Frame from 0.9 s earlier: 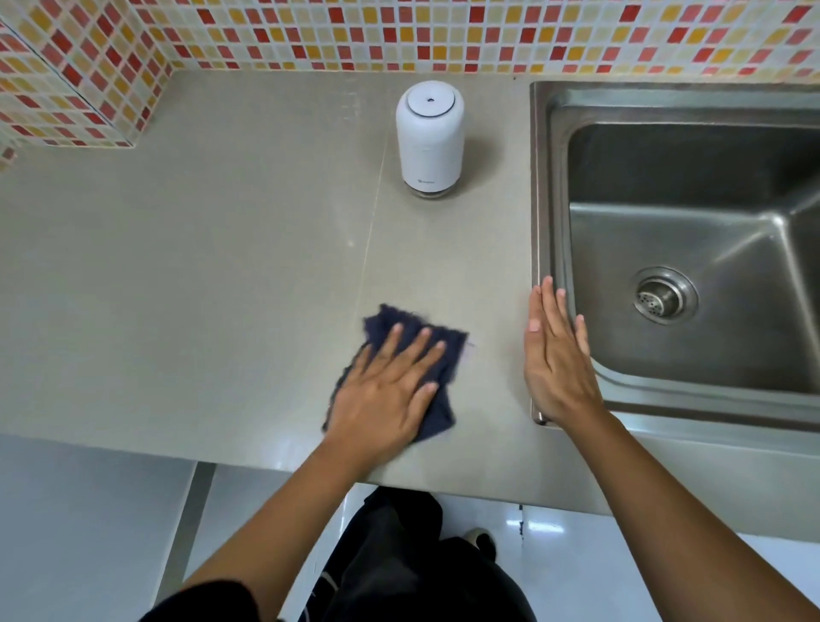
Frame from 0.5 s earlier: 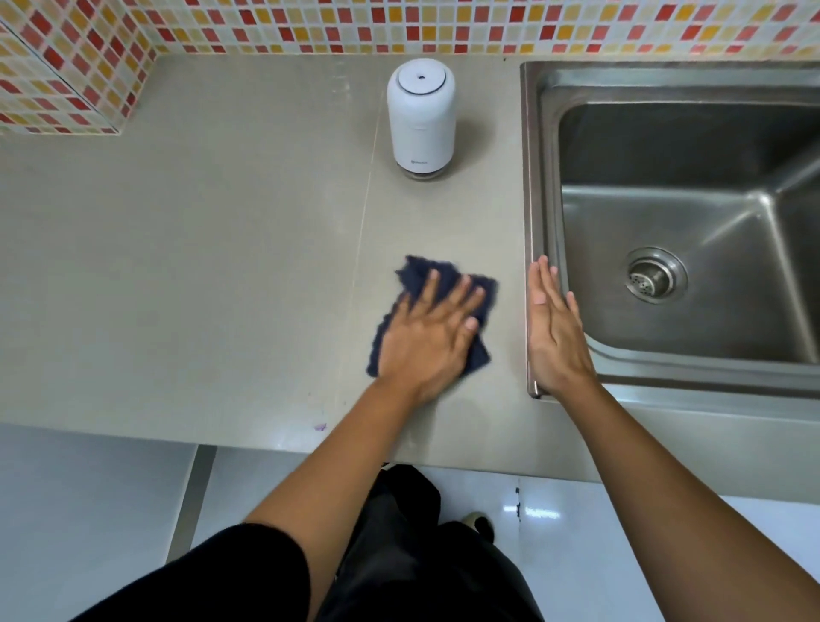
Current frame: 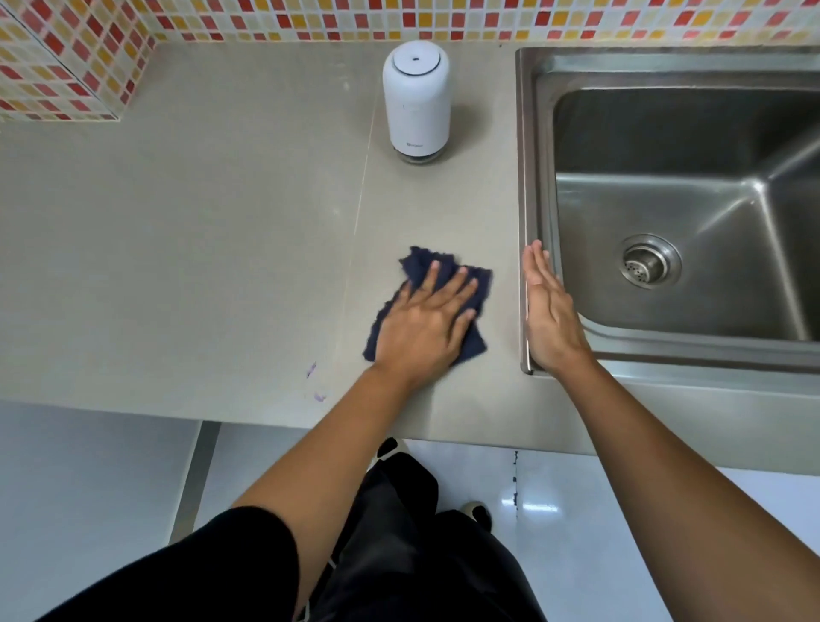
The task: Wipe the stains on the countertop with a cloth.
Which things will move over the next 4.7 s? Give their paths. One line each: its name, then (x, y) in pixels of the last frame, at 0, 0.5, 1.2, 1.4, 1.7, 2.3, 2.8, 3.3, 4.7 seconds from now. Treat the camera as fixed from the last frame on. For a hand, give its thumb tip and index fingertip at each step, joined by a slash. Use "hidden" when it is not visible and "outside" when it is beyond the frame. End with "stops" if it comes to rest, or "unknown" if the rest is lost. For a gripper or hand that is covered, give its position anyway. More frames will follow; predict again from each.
dark blue cloth: (430, 308) (450, 314) (361, 362) (322, 352) (233, 346) (439, 392) (440, 394) (463, 436) outside
left hand: (469, 323)/(470, 295) (487, 312)/(483, 284) (377, 371)/(375, 321) (336, 354)/(319, 300) (249, 335)/(212, 308) (465, 392)/(448, 363) (490, 457)/(469, 361) (487, 460)/(502, 429) outside
right hand: (536, 276)/(530, 245) (534, 274)/(534, 247) (532, 280)/(535, 251) (529, 278)/(532, 248) (526, 285)/(527, 250) (523, 278)/(528, 246) (522, 282)/(524, 250) (544, 288)/(542, 256) outside

